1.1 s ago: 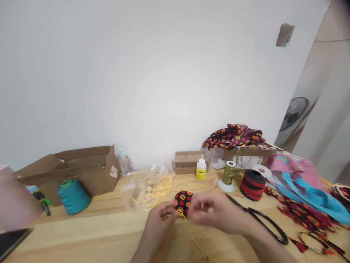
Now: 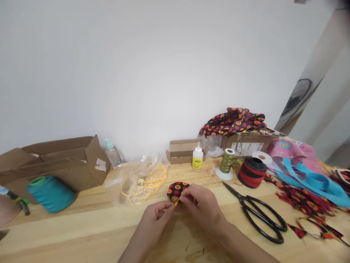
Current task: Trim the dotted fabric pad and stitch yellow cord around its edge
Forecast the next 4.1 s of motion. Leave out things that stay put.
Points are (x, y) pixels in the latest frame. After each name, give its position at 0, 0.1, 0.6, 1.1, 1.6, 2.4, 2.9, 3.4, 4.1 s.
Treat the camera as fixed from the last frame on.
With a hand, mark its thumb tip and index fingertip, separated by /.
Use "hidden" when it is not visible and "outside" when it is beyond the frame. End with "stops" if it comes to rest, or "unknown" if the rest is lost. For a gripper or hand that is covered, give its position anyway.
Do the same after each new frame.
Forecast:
left hand: (177, 206)/(182, 207) (176, 205)/(181, 209) (180, 210)/(185, 218) (181, 208)/(186, 213) (181, 208)/(182, 223) (179, 202)/(178, 223) (179, 205)/(183, 213) (181, 206)/(185, 218) (178, 201)/(183, 219)
right hand: (183, 196)/(181, 201) (183, 196)/(182, 201) (182, 197)/(180, 203) (182, 194)/(181, 199) (183, 188)/(185, 194) (182, 190)/(185, 196) (185, 186)/(187, 193) (185, 186)/(187, 193) (182, 190)/(184, 197)

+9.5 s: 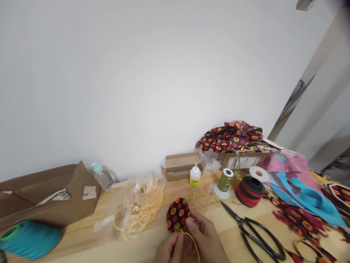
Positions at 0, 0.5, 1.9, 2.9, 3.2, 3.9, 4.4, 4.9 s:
right hand: (185, 221)/(180, 213) (184, 231)/(181, 236) (187, 226)/(187, 245) (190, 223)/(192, 243) (189, 227)/(189, 243) (189, 226)/(185, 226) (184, 234)/(180, 236) (186, 229)/(183, 236)

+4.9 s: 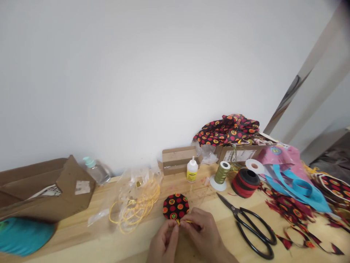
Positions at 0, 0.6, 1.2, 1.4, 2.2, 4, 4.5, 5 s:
round dotted fabric pad: (176, 207) (178, 209) (178, 208) (178, 207) (176, 206) hidden hidden (171, 217)
yellow cord: (181, 222) (183, 224) (181, 222) (181, 222) (176, 219) hidden hidden (175, 226)
right hand: (182, 220)/(180, 227) (183, 220)/(182, 229) (184, 216)/(182, 224) (183, 218)/(181, 223) (179, 221)/(173, 224) unknown

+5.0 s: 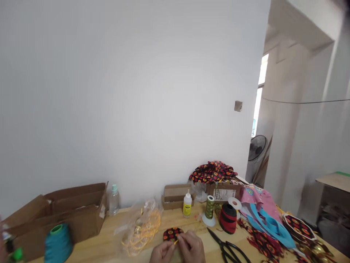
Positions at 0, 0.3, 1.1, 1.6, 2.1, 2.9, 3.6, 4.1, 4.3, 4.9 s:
right hand: (178, 236)/(175, 241) (180, 236)/(177, 244) (181, 233)/(178, 240) (176, 239)/(173, 245) (176, 242)/(172, 246) (174, 241)/(172, 244) (174, 239)/(172, 246) (172, 244)/(171, 244) stops

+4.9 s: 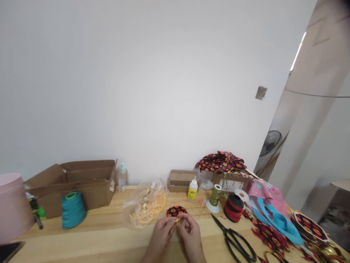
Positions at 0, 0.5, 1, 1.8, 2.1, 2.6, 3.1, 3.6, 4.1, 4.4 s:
round dotted fabric pad: (177, 212) (175, 213) (175, 218) (176, 222) (174, 220) (173, 215) (174, 214) (175, 214) (174, 215) (171, 214)
yellow cord: (177, 220) (177, 220) (176, 230) (178, 230) (173, 228) (174, 223) (176, 224) (177, 223) (177, 227) (176, 223)
left hand: (178, 216)/(173, 229) (179, 217)/(179, 221) (175, 232)/(175, 230) (179, 230)/(177, 234) (179, 228)/(176, 238) (178, 221)/(175, 232) (180, 222)/(179, 230) (180, 223)/(178, 223) (176, 223)/(175, 223) (176, 224)/(173, 226)
right hand: (178, 222)/(177, 217) (177, 220)/(176, 217) (179, 227)/(177, 222) (181, 221)/(180, 229) (176, 226)/(174, 230) (177, 225)/(171, 225) (179, 226)/(175, 229) (180, 224)/(176, 228) (179, 227)/(175, 227) (179, 223)/(173, 224)

